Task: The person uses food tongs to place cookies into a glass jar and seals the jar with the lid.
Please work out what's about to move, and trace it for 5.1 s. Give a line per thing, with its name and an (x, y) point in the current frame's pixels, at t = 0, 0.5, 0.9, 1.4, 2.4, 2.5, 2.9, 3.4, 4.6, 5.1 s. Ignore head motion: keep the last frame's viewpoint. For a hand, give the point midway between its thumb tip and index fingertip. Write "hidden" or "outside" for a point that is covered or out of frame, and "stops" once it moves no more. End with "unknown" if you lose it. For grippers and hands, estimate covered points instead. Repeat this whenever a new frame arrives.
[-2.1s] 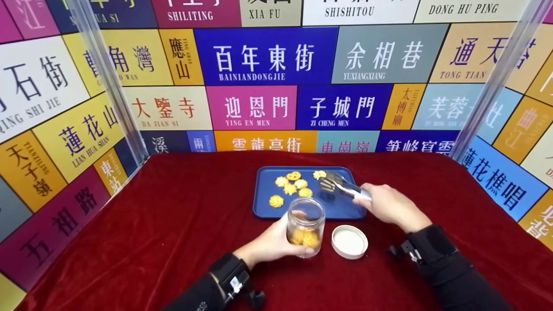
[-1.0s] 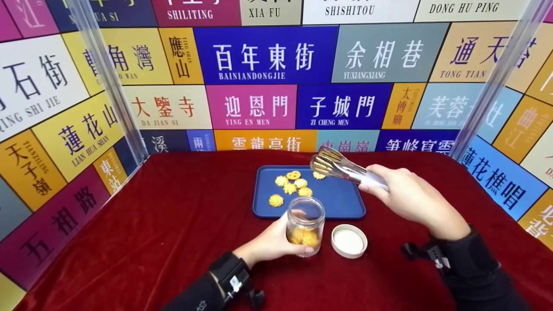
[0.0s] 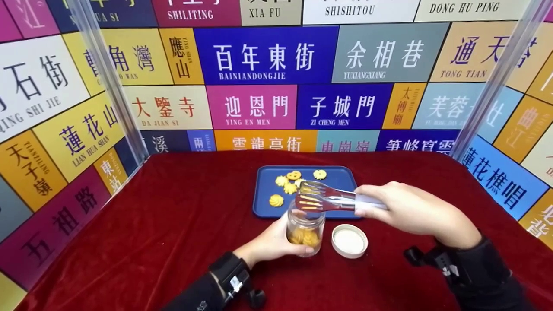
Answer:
metal food tongs: (338, 200) (338, 201) (338, 201) (339, 192) (357, 178) (353, 177) (341, 174) (333, 176) (333, 179) (336, 180)
yellow butter cookie: (308, 201) (309, 203) (305, 235) stops
right hand: (358, 204) (357, 205) (357, 205) (359, 197) (373, 183) (369, 185) (354, 182) (347, 179) (349, 182) (350, 183)

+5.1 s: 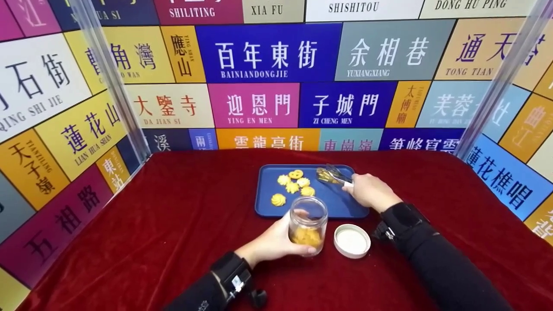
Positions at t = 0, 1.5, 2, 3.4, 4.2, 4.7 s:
metal food tongs: (339, 180) (353, 167) (354, 164) (343, 200) (345, 194) (350, 179)
yellow butter cookie: (327, 175) (332, 160) (328, 158) (312, 202) (309, 236) (309, 236)
right hand: (353, 183) (370, 177) (374, 178) (364, 205) (364, 198) (367, 187)

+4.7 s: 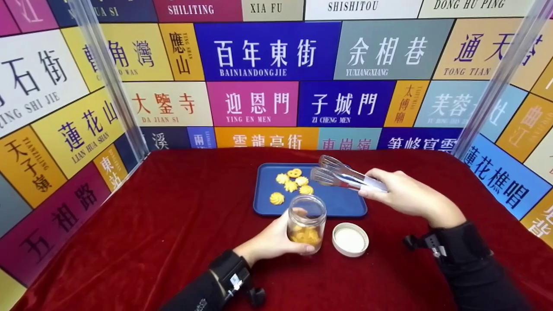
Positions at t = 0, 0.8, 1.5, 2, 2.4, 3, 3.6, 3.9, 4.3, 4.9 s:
metal food tongs: (348, 178) (333, 195) (322, 191) (322, 191) (332, 194) (344, 178) (350, 168) (349, 171) (347, 179) (342, 198)
yellow butter cookie: (306, 190) (306, 190) (306, 190) (306, 188) (316, 189) (326, 174) (325, 163) (321, 165) (316, 176) (312, 200)
right hand: (365, 185) (351, 204) (340, 197) (340, 197) (350, 201) (362, 187) (369, 179) (367, 177) (366, 184) (362, 204)

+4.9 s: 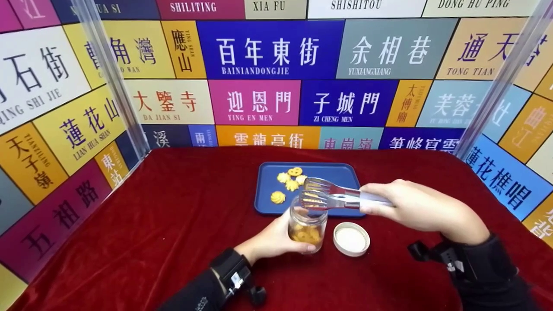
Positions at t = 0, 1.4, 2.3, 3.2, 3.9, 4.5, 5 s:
metal food tongs: (344, 198) (344, 197) (345, 187) (303, 189) (297, 195) (298, 194) (308, 191)
yellow butter cookie: (314, 200) (314, 230) stops
yellow butter cookie: (277, 197) (277, 197) (277, 197) (277, 197) (277, 197) (280, 196) (288, 191)
right hand: (364, 203) (365, 202) (363, 192) (322, 190) (318, 199) (321, 200) (327, 195)

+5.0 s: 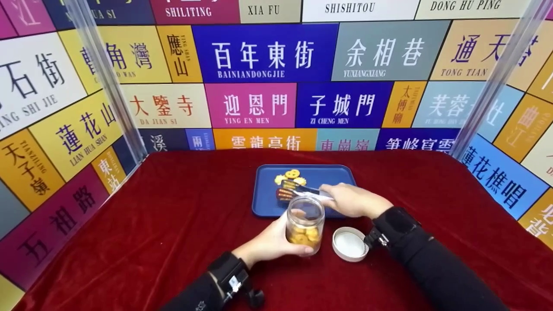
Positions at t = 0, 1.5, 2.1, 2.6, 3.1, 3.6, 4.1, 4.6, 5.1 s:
metal food tongs: (305, 194) (344, 177) (346, 185) (341, 198) (341, 198) (341, 198) (341, 197) (341, 194) (347, 179)
yellow butter cookie: (285, 194) (315, 173) (314, 184) (311, 199) (311, 200) (305, 216) (298, 230) stops
right hand: (324, 197) (361, 182) (363, 190) (362, 202) (362, 203) (363, 203) (363, 202) (362, 197) (364, 185)

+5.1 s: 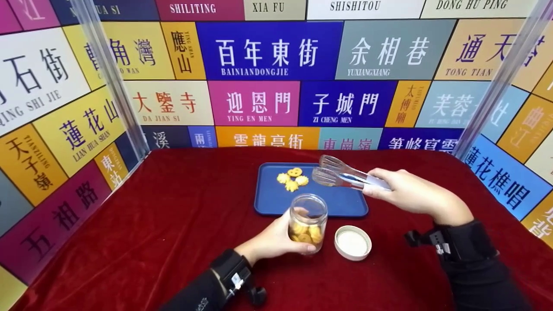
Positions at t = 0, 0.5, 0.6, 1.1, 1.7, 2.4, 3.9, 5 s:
metal food tongs: (351, 178) (340, 187) (334, 188) (313, 182) (309, 183) (309, 187) (333, 179) (341, 190)
yellow butter cookie: (291, 186) (291, 186) (291, 186) (291, 186) (291, 186) (291, 187) (312, 176) (311, 190)
right hand: (368, 184) (356, 192) (351, 193) (330, 185) (324, 185) (324, 191) (351, 186) (362, 196)

